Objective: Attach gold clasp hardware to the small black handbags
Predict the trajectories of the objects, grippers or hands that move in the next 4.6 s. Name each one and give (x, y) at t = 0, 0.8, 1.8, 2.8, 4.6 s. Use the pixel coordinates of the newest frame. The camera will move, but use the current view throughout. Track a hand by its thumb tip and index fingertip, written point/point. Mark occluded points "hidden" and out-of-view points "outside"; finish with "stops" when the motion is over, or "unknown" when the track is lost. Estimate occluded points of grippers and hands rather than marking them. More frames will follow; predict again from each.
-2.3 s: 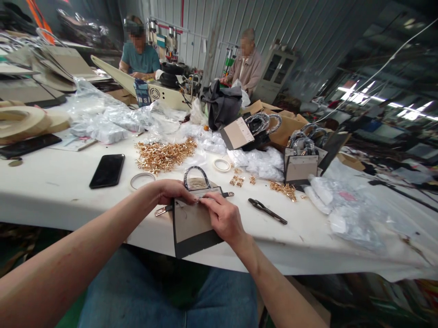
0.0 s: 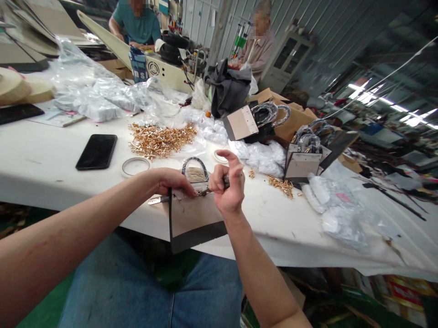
slim black hand tool: (223, 184) (225, 187) (218, 184) (211, 186) (207, 185)
right hand: (238, 164)/(219, 161) (224, 167)/(230, 188) (225, 163)/(224, 189) (221, 144)/(227, 171) (216, 142)/(224, 171)

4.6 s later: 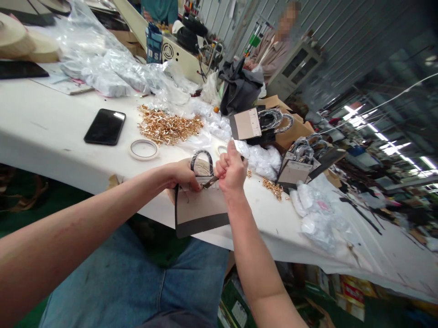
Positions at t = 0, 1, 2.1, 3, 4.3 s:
slim black hand tool: (222, 174) (224, 182) (220, 187) (219, 177) (258, 200)
right hand: (233, 137)/(233, 165) (241, 150)/(234, 178) (231, 165)/(224, 189) (229, 141)/(227, 170) (235, 175)/(228, 171)

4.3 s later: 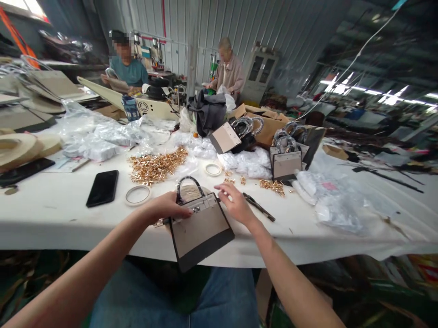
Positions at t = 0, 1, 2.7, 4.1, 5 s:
left hand: (193, 216)/(189, 209) (176, 201)/(176, 196) unknown
right hand: (221, 192)/(215, 190) (210, 196)/(202, 190) stops

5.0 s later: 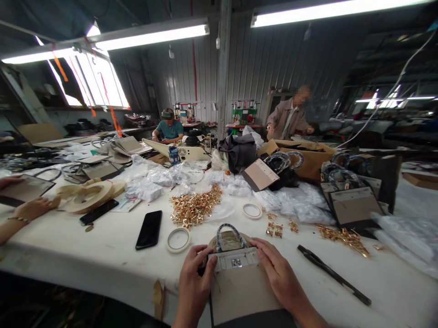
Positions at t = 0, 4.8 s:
small black and beige handbag: (241, 290) (234, 267)
right hand: (259, 250)/(249, 242) (192, 171)/(195, 175)

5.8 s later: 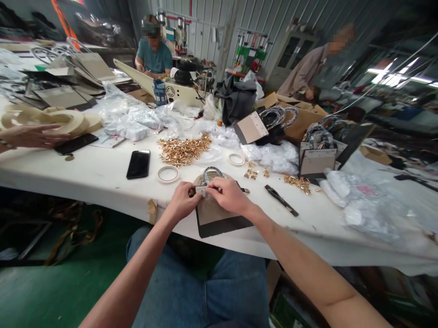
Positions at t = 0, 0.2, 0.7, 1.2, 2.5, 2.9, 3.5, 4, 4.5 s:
right hand: (207, 190)/(208, 194) (208, 188)/(205, 191) (203, 194)/(201, 196) (203, 192)/(199, 194) (202, 190)/(200, 192) (209, 193)/(205, 192) (209, 201)/(207, 196) (234, 184)/(230, 184) (234, 192)/(231, 190)

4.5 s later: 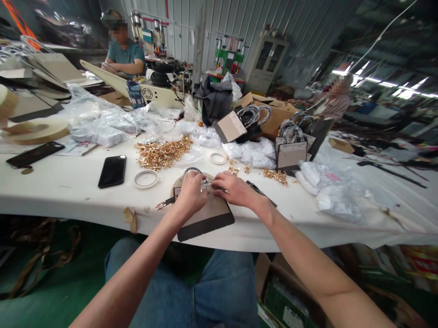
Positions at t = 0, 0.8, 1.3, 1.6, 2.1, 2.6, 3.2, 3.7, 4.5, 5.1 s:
slim black hand tool: (261, 193) (261, 193) (261, 193) (261, 193) (261, 193) (261, 193) (259, 192) (266, 197) (243, 176) (219, 178)
right hand: (213, 192)/(210, 190) (218, 182)/(211, 180) (215, 187)/(210, 187) (214, 187)/(209, 186) (214, 192)/(210, 188) (214, 190)/(209, 187) (244, 183)/(248, 182) (252, 184)/(251, 180) (239, 152)/(242, 167) (213, 157)/(220, 175)

